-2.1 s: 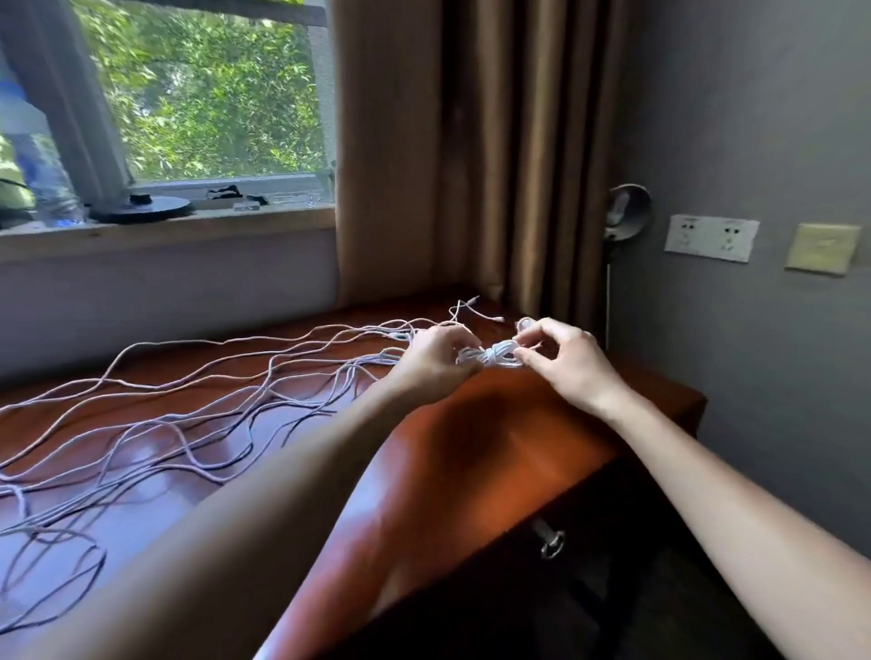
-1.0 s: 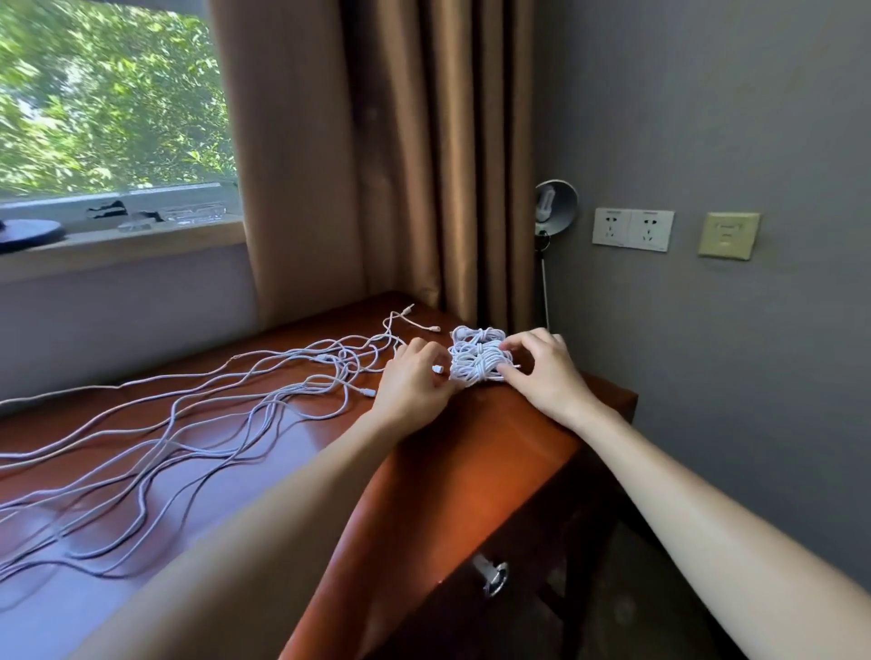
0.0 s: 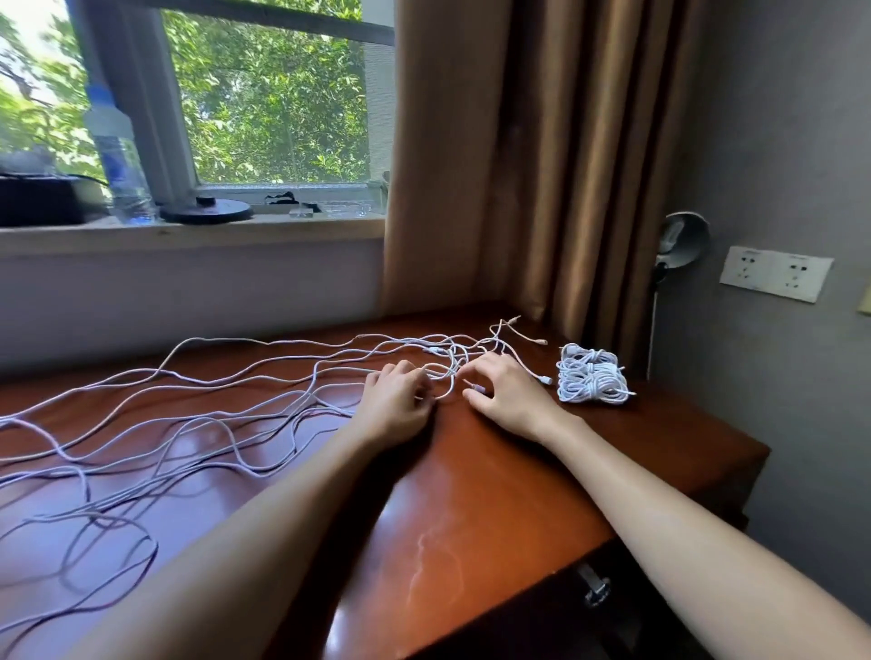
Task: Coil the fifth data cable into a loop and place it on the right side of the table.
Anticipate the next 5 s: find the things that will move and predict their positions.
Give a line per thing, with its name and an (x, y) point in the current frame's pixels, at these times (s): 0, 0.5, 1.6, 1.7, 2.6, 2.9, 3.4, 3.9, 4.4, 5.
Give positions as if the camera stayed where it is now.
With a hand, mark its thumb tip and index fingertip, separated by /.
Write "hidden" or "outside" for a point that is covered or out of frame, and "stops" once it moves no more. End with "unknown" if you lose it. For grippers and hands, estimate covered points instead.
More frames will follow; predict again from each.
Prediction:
white data cable: (293, 435) (305, 416) (353, 352) (354, 347) (304, 342) (280, 342) (286, 390) (279, 384) (280, 379) (260, 366)
left hand: (432, 392)/(432, 389) (407, 384)/(413, 382) (340, 345)/(341, 349) (329, 338)/(332, 347) (266, 324)/(263, 335) (237, 353)/(226, 324) (294, 419)/(282, 415) (246, 403)/(259, 403) (254, 390)/(265, 393) (200, 380)/(211, 384)
right hand: (467, 392)/(456, 377) (442, 381)/(437, 373) (368, 345)/(368, 339) (371, 349)/(369, 338) (329, 349)/(326, 350) (307, 353)/(303, 349) (298, 370)/(289, 364) (299, 373)/(289, 372) (296, 366)/(284, 356) (292, 384)/(290, 371)

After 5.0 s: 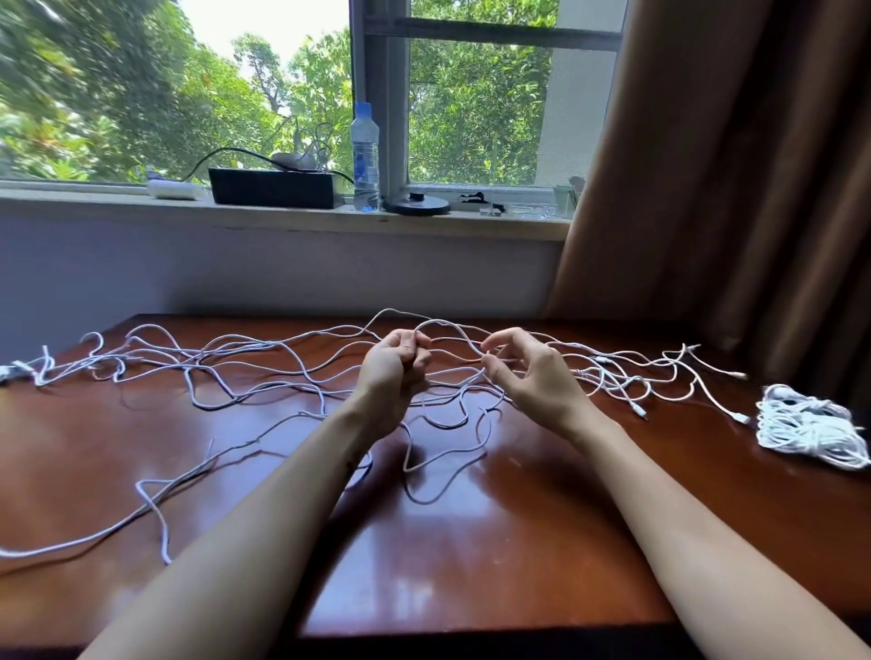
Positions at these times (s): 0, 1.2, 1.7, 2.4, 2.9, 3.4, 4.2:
white data cable: (449, 340) (432, 369) (420, 376) (433, 375) (448, 371) (460, 369) (419, 364)
left hand: (413, 340)/(424, 345) (398, 315)/(392, 351) (375, 326)/(394, 324) (411, 325)/(441, 345) (432, 342)/(454, 376) (468, 381)/(462, 400) (426, 341)/(429, 386)
right hand: (485, 359)/(484, 348) (456, 374)/(456, 371) (452, 393)/(446, 388) (467, 368)/(488, 368) (472, 361)/(468, 356) (480, 354)/(489, 357) (485, 355)/(487, 359)

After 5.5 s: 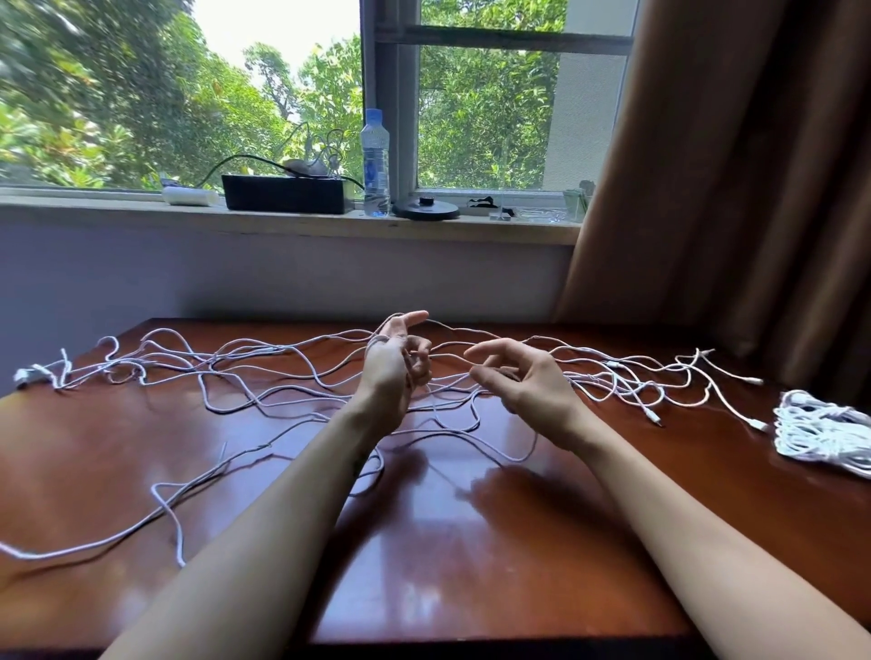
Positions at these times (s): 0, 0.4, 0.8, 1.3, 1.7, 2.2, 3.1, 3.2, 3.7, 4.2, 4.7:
white data cable: (412, 367) (417, 357) (425, 361) (430, 363) (445, 361) (420, 363) (396, 359) (399, 362) (385, 343) (409, 352) (420, 361)
left hand: (400, 319)/(426, 317) (426, 333)/(447, 345) (452, 348)/(460, 365) (455, 354)/(457, 395) (454, 353)/(466, 415) (427, 336)/(452, 375) (375, 325)/(396, 319) (383, 326)/(395, 314) (407, 329)/(398, 298) (434, 342)/(443, 330) (463, 371)/(461, 378)
right hand: (473, 372)/(468, 358) (488, 361)/(479, 341) (493, 353)/(500, 338) (495, 349)/(499, 351) (504, 337)/(520, 339) (509, 345)/(516, 348) (467, 408)/(463, 402) (467, 402)/(459, 395) (480, 367)/(473, 355) (497, 353)/(495, 338) (494, 348)/(505, 351)

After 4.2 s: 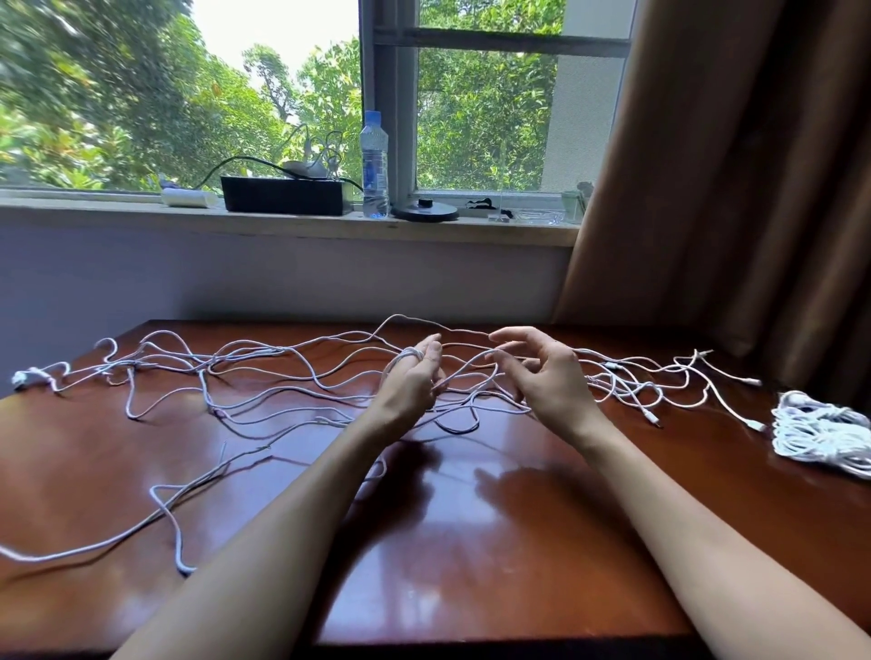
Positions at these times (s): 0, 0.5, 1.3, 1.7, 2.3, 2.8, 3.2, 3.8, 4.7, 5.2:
white data cable: (408, 354) (419, 363) (424, 370) (387, 350) (394, 359) (392, 346) (407, 350) (418, 354) (437, 368) (419, 365)
left hand: (434, 344)/(442, 332) (462, 372)/(460, 379) (436, 342)/(460, 390) (388, 327)/(411, 334) (382, 323)/(389, 311) (418, 329)/(412, 300) (436, 329)/(452, 328) (466, 361)/(454, 379) (465, 350)/(464, 418) (430, 335)/(458, 380)
right hand: (497, 355)/(494, 339) (493, 350)/(504, 352) (505, 354)/(503, 350) (479, 381)/(492, 381) (471, 390)/(461, 382) (490, 365)/(481, 351) (494, 350)/(504, 328) (498, 349)/(501, 344) (503, 341)/(530, 360) (501, 350)/(521, 359)

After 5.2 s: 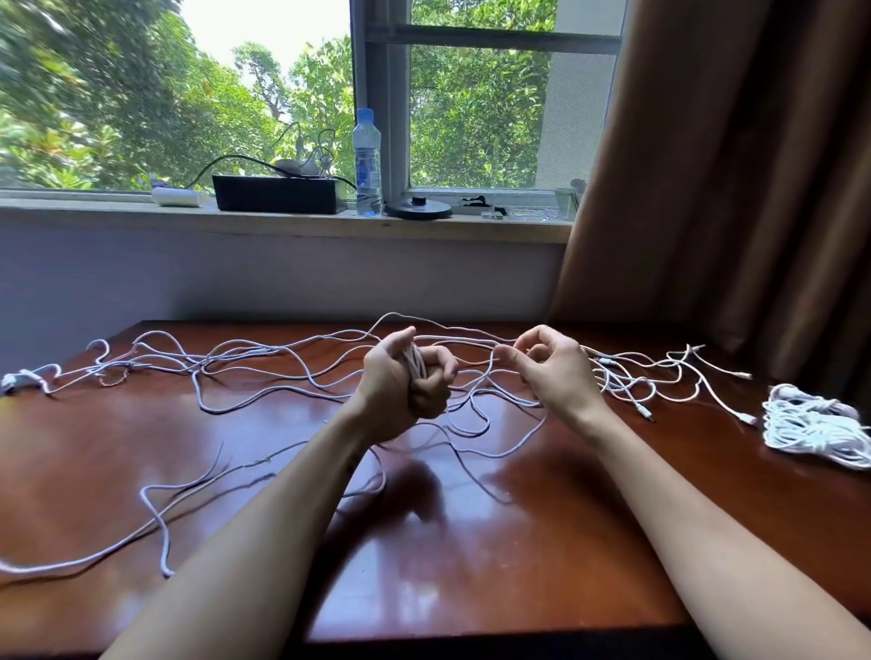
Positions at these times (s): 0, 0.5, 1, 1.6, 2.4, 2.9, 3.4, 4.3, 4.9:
white data cable: (414, 362) (380, 344) (399, 361) (384, 340) (408, 348) (414, 355) (420, 360) (380, 346) (386, 348)
left hand: (424, 333)/(453, 377) (379, 322)/(411, 317) (391, 320)/(405, 305) (403, 332)/(404, 309) (459, 367)/(460, 346) (449, 361)/(447, 383) (451, 377)/(456, 400) (388, 323)/(404, 336) (373, 319)/(404, 306)
right hand: (495, 347)/(515, 355) (463, 402)/(471, 398) (464, 389)/(459, 386) (489, 368)/(482, 355) (490, 346)/(507, 343) (488, 347)/(495, 341) (500, 343)/(493, 341) (487, 370)/(482, 366) (464, 401)/(449, 397)

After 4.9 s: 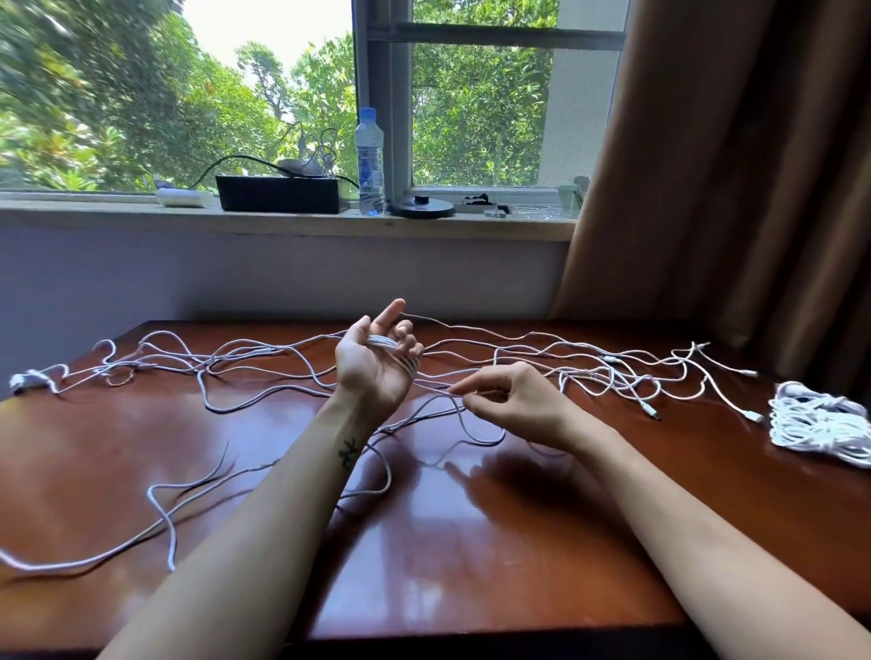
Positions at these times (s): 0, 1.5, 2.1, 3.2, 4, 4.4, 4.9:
white data cable: (389, 347) (437, 370) (443, 369) (455, 394) (454, 385) (457, 387) (457, 376)
left hand: (377, 318)/(407, 305) (449, 328)/(487, 371) (487, 387)/(451, 403) (469, 422)/(464, 413) (489, 406)/(468, 427) (463, 378)/(467, 398) (446, 372)/(450, 366)
right hand: (468, 400)/(453, 396) (481, 344)/(491, 342) (475, 360)/(477, 336) (464, 388)/(441, 371) (472, 376)/(460, 371) (475, 381)/(471, 379) (471, 369)/(468, 374)

